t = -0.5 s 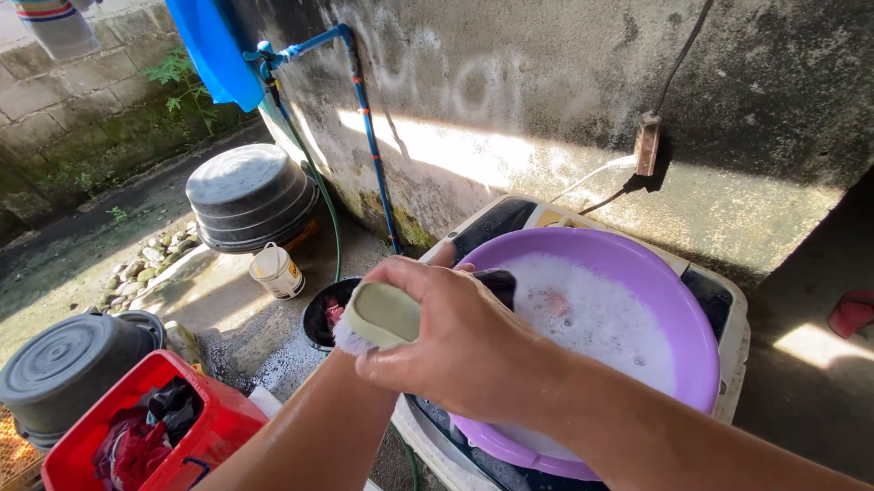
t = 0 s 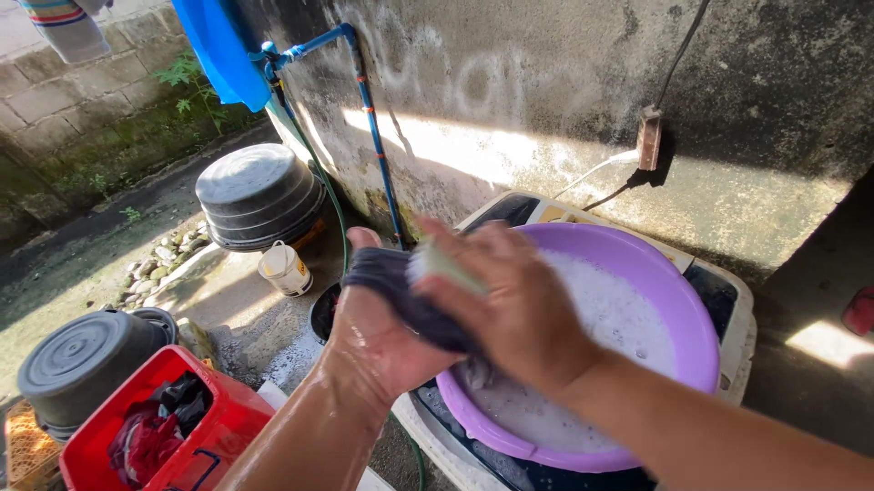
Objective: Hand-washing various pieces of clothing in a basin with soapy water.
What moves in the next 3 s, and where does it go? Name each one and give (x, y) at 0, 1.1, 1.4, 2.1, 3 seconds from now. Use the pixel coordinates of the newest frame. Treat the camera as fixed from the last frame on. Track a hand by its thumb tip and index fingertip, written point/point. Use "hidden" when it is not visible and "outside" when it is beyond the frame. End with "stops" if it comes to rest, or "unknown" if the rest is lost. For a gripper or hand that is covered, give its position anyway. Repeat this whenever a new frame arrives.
pale green scrub brush: (445, 270) (442, 306) (530, 259) (557, 270) (551, 223)
dark gray garment: (414, 303) (410, 350) (460, 301) (495, 255) (484, 304)
left hand: (352, 221)/(468, 225) (390, 307)/(412, 300) (431, 231)/(446, 231) (485, 176)/(499, 177) (472, 215)/(467, 233)
right hand: (426, 290)/(425, 223) (437, 315)/(451, 286) (523, 260)/(543, 256) (547, 263)/(568, 274) (559, 214)/(571, 215)

